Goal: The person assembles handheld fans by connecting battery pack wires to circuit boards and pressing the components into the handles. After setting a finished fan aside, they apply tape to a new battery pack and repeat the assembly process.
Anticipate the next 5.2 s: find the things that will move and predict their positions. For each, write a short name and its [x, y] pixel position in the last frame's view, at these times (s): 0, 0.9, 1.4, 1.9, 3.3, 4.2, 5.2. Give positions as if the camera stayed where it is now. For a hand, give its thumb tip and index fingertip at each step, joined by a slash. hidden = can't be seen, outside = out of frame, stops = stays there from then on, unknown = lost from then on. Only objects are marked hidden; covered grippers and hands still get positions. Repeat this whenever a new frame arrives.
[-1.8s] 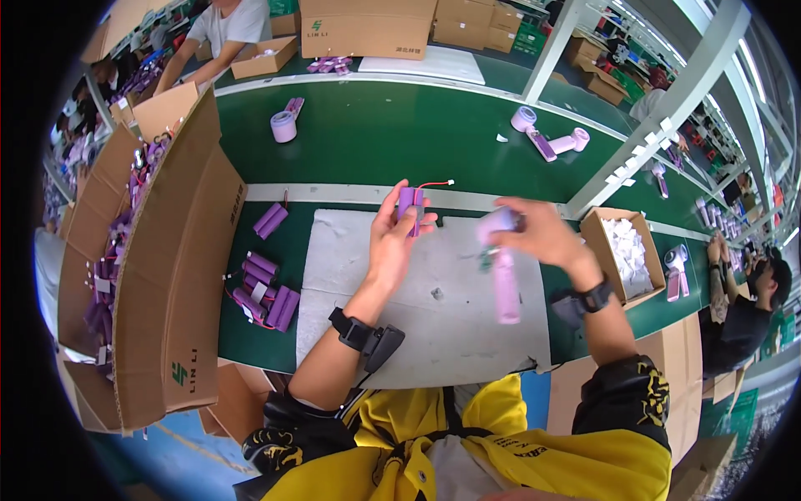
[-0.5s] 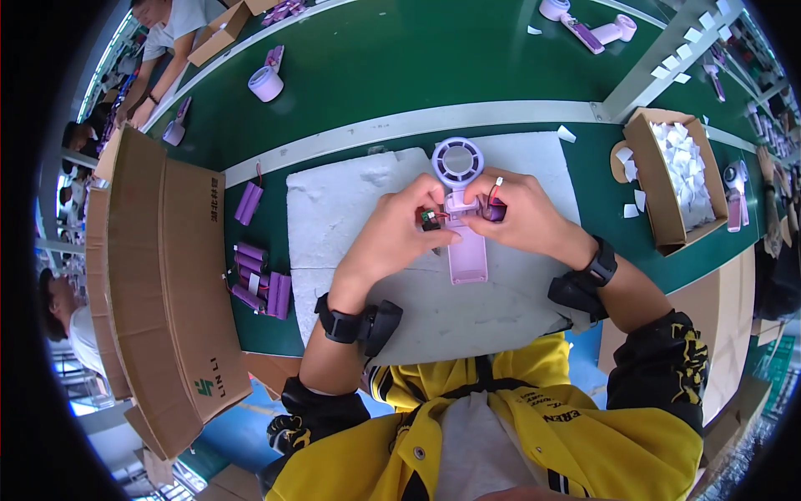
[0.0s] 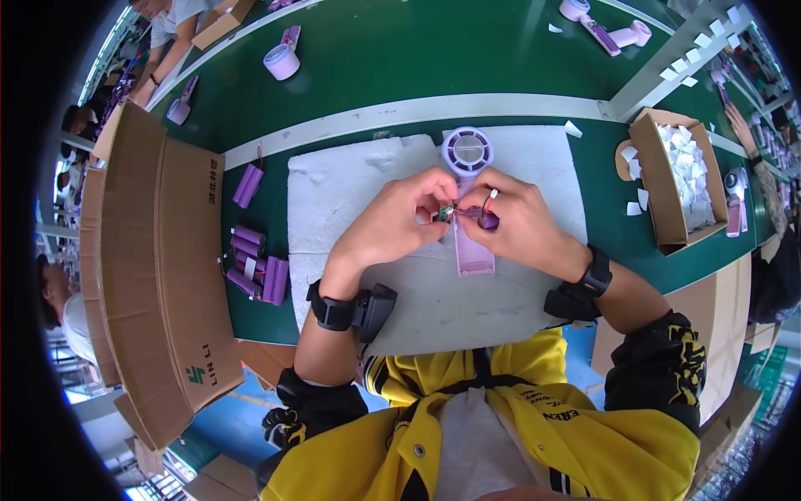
small green circuit board: [443, 214] [448, 220] [445, 219] [442, 219] [440, 197] [452, 189] [468, 190]
left hand: [444, 229]/[454, 206] [444, 233]/[458, 219] [463, 224]/[455, 217] [454, 195]/[454, 207] [439, 220]/[446, 195] [438, 211]/[454, 181] [444, 206]/[454, 185]
right hand: [466, 220]/[466, 208] [471, 222]/[469, 213] [468, 220]/[465, 206] [464, 211]/[471, 198] [467, 219]/[465, 210] [466, 214]/[465, 203] [464, 203]/[465, 174]

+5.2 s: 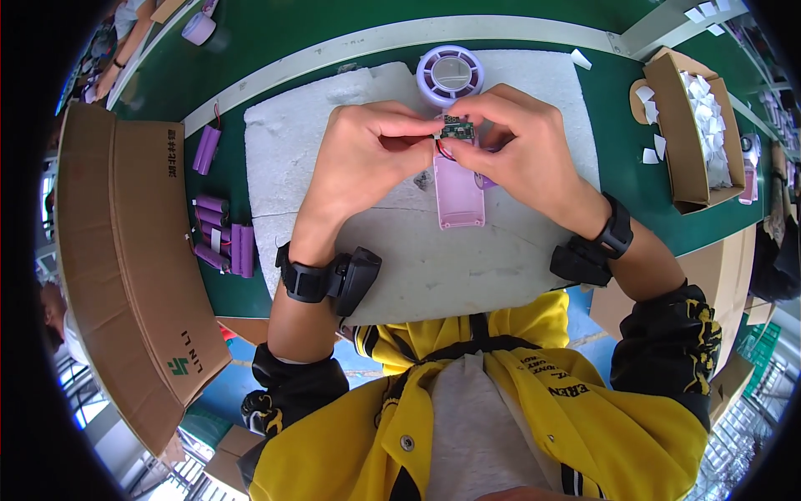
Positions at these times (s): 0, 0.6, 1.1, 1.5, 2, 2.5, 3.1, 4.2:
lilac handheld fan: [456, 142] [453, 142] [450, 140] [449, 140] [453, 142] [444, 138] [425, 119] [423, 117]
purple battery pack: [486, 177] [496, 181] [496, 181] [496, 181] [496, 181] [510, 156] [507, 135] [449, 166]
small green circuit board: [457, 129] [457, 135] [461, 138] [460, 136] [456, 143] [454, 134] [435, 111] [446, 111]
left hand: [428, 149]/[440, 124] [430, 157]/[448, 128] [437, 151]/[456, 124] [439, 147]/[456, 123] [439, 145]/[467, 123] [439, 153]/[465, 122] [433, 130]/[441, 94] [431, 123]/[440, 96]
right hand: [452, 144]/[451, 110] [469, 140]/[468, 123] [476, 142]/[473, 124] [475, 138]/[473, 120] [480, 151]/[490, 138] [503, 178]/[488, 149] [546, 168]/[468, 95] [473, 201]/[444, 128]

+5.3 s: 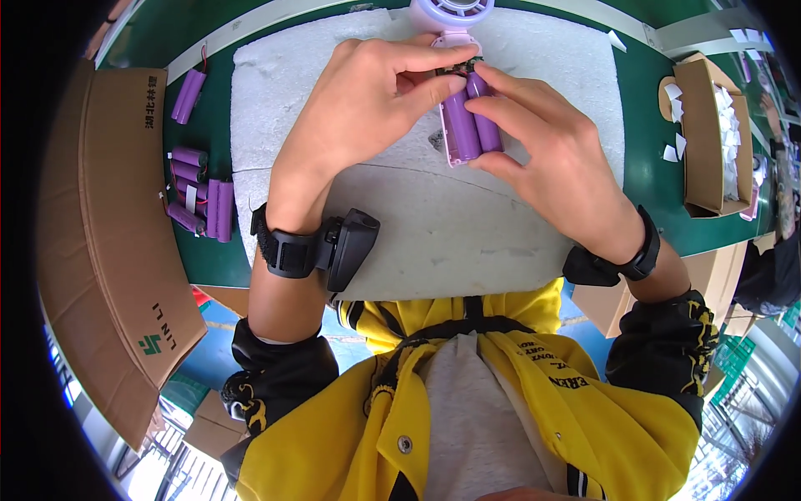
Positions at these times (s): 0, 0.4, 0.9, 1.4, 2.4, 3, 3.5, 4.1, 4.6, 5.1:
lilac handheld fan: [458, 60] [445, 60] [481, 88] [532, 65] outside outside outside hidden hidden hidden
purple battery pack: [471, 121] [454, 112] [488, 153] [531, 112] outside outside outside hidden hidden hidden
purple battery pack: [188, 96] [188, 96] [188, 96] [188, 96] [242, 16] [466, 63] [425, 80] [400, 41] stops
small green circuit board: [461, 68] [448, 62] [475, 104] [515, 76] hidden hidden hidden hidden hidden hidden
left hand: [447, 84]/[468, 52] [451, 113]/[465, 55] [479, 142]/[492, 84] [514, 112]/[527, 54] [508, 69]/[516, 46] [473, 61]/[469, 44] [426, 64]/[426, 75] [378, 343]/[390, 318] [394, 278]/[396, 259] [399, 281]/[407, 264]
right hand: [482, 159]/[477, 106] [470, 155]/[482, 113] [480, 119]/[489, 106] [531, 138]/[528, 85] [270, 31]/outside [471, 77]/[482, 61] [432, 77]/[445, 65] [540, 320]/[524, 311] [512, 282]/[505, 266] [513, 287]/[503, 270]

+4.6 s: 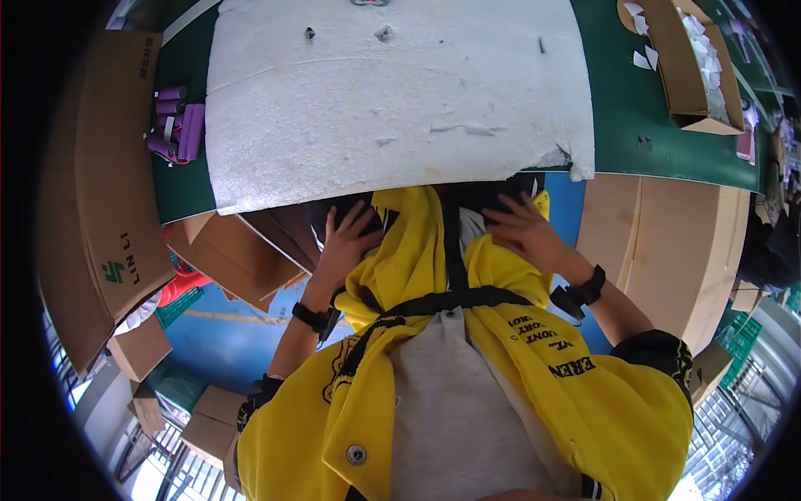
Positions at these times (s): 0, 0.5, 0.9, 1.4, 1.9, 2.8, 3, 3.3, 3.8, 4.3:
left hand: [376, 244]/[378, 225] [382, 249]/[390, 230] [387, 243]/[391, 219] [391, 244]/[394, 223] [394, 243]/[396, 219] [398, 239]/[397, 217] [399, 241]/[398, 218] [403, 243]/[403, 220] [404, 245]/[405, 232] [406, 234]/[410, 222]
right hand: [504, 246]/[495, 229] [504, 250]/[492, 231] [531, 291]/[522, 285] [530, 289]/[514, 277] [525, 290]/[508, 267] [527, 294]/[519, 266] [547, 292]/[550, 280] [555, 289]/[560, 290] [531, 292]/[534, 291] [521, 279]/[535, 277]

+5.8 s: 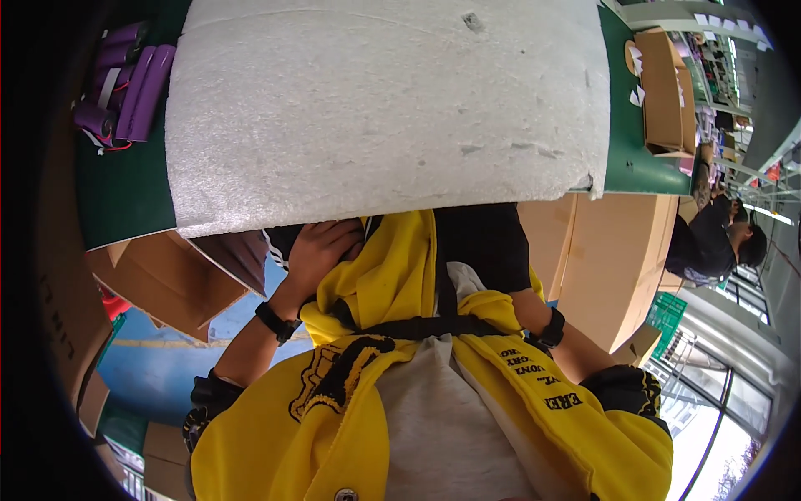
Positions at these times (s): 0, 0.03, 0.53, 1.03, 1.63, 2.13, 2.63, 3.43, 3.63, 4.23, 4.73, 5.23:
left hand: [355, 247]/[357, 239] [355, 248]/[356, 240] [343, 259]/[345, 234] [336, 257]/[335, 230] [330, 270]/[330, 251] [329, 273]/[330, 255] [338, 264]/[337, 240] [350, 250]/[352, 231] [348, 246]/[354, 232] [344, 246]/[349, 237] [337, 250]/[341, 240] [363, 241]/[365, 215]
right hand: [488, 308]/[487, 305] [488, 306]/[487, 304] [483, 315]/[477, 302] [467, 301]/[458, 279] [470, 296]/[460, 245] [464, 281]/[451, 241] [469, 300]/[459, 262] [483, 309]/[482, 309] [484, 303]/[487, 300] [470, 295]/[470, 292] [502, 285]/[490, 279] [412, 224]/[396, 221]

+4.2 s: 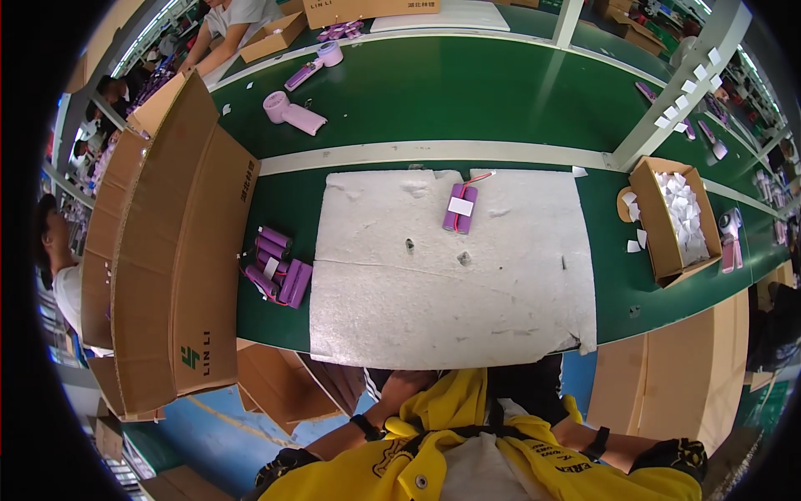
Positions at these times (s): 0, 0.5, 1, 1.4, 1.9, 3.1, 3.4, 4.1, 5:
small red and white sachet: hidden hidden hidden hidden hidden hidden [485, 417] [510, 488] [465, 417]
left hand: [429, 389]/[435, 382] [423, 390]/[428, 383] [442, 381]/[446, 364] [433, 390]/[437, 371] [444, 394]/[447, 375] [444, 385]/[445, 378] [457, 418]/[455, 412] outside [455, 418]/[454, 401]
right hand: [538, 443]/[540, 440] [556, 425]/[547, 421] [481, 373]/[470, 371] [476, 396]/[466, 373] [467, 397]/[456, 376] [475, 401]/[466, 387] [489, 420]/[485, 412] [517, 488]/[516, 486] [479, 423]/[474, 411]

